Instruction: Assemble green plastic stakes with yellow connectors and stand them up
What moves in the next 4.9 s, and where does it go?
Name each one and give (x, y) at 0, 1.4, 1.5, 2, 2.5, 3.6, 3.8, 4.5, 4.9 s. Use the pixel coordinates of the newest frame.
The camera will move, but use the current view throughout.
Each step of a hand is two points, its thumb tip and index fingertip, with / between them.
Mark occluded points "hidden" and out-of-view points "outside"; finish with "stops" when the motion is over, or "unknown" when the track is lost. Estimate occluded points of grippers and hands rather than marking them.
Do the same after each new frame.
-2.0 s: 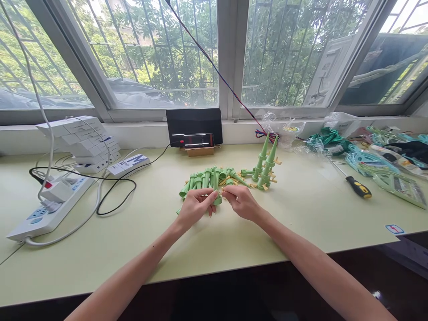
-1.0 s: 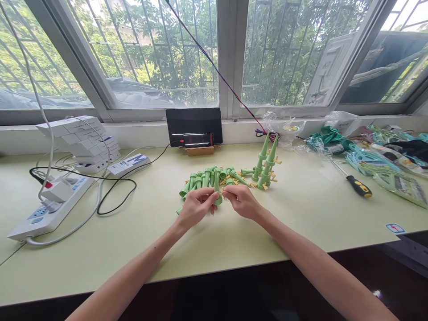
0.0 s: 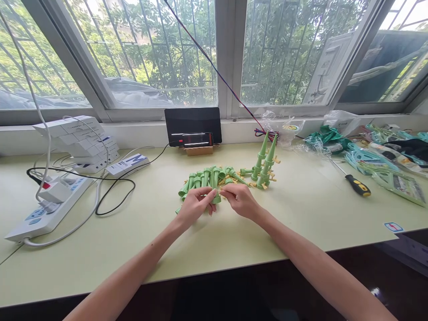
green plastic stake: (216, 194) (214, 193) (215, 194) (221, 209) stops
left hand: (219, 191)/(219, 201) (215, 187)/(213, 184) (218, 191)/(217, 188) (225, 204)/(223, 206) (222, 200)/(220, 202) (215, 195)/(214, 202) (216, 195)/(215, 201) (217, 195)/(218, 195) (216, 195)/(217, 199)
right hand: (222, 191)/(232, 201) (224, 194)/(222, 194) (225, 193)/(222, 194) (228, 191)/(225, 192) (228, 191)/(225, 192) (224, 197)/(223, 199) (225, 197)/(223, 199) (220, 192)/(221, 193) (220, 192)/(220, 192)

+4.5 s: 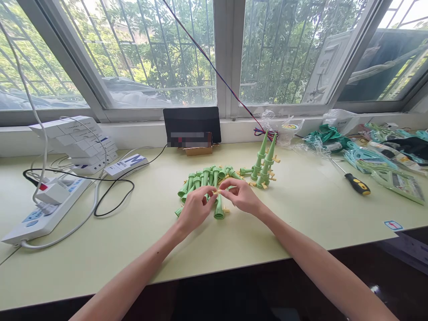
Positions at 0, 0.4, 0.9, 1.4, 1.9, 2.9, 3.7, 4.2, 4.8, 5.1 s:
green plastic stake: (219, 208) (219, 208) (219, 208) (220, 210) (221, 209) (222, 207) (212, 193) stops
left hand: (217, 195)/(218, 195) (216, 195)/(217, 199) (218, 196)/(218, 200) (225, 208)/(223, 213) (227, 210)/(228, 213) (229, 218)/(226, 213) (221, 197)/(217, 192) (219, 196)/(216, 192) (219, 196)/(217, 191) (220, 196)/(217, 188)
right hand: (220, 192)/(221, 192) (219, 192)/(220, 192) (221, 191)/(223, 195) (225, 184)/(226, 187) (225, 184)/(225, 186) (226, 182)/(226, 186) (225, 184)/(225, 187) (227, 184)/(227, 188) (224, 186)/(224, 189) (223, 186)/(224, 189)

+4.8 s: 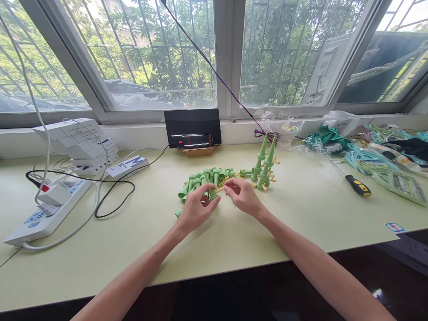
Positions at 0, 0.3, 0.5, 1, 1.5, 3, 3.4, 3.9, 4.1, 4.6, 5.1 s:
right hand: (225, 188)/(224, 190) (224, 188)/(224, 190) (223, 189)/(223, 190) (221, 192)/(222, 192) (220, 192)/(223, 195) (220, 191)/(222, 196) (220, 192)/(221, 194) (221, 191)/(223, 196) (220, 190)/(225, 198) (222, 192)/(222, 194) (221, 190)/(225, 199)

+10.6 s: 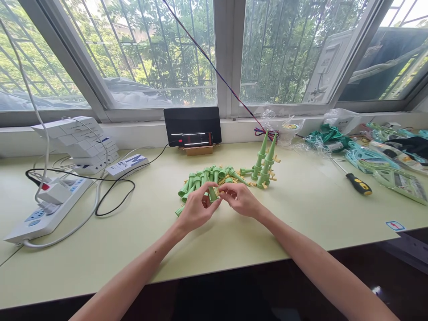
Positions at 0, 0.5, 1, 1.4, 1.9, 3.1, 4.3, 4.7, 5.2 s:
left hand: (221, 199)/(219, 189) (220, 198)/(211, 174) (220, 197)/(210, 174) (219, 195)/(217, 190) (220, 197)/(217, 195) stops

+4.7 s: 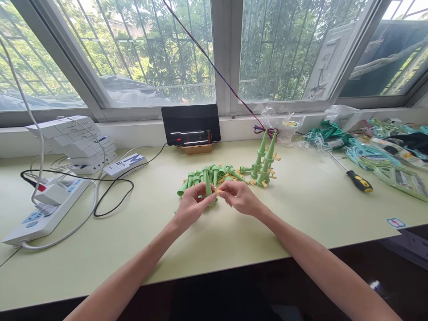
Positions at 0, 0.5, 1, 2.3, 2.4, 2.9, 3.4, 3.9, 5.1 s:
green plastic stake: (208, 187) (208, 187) (214, 190) (238, 189) (249, 189) (265, 188) (263, 187) (264, 189) hidden
small yellow connector: (216, 190) (216, 190) (223, 195) hidden hidden hidden hidden hidden hidden
left hand: (218, 194)/(217, 194) (218, 194)/(217, 193) (223, 199)/(220, 201) (219, 199)/(221, 197) (219, 200)/(222, 199) (220, 201)/(223, 201) (220, 201)/(223, 201) (219, 201)/(222, 201) (220, 205)/(223, 209)
right hand: (218, 193)/(221, 198) (218, 193)/(220, 197) (222, 185)/(219, 184) (239, 186)/(247, 192) (250, 185)/(257, 191) (266, 183)/(270, 189) (263, 184)/(265, 185) (269, 178)/(275, 182) (235, 179)/(235, 180)

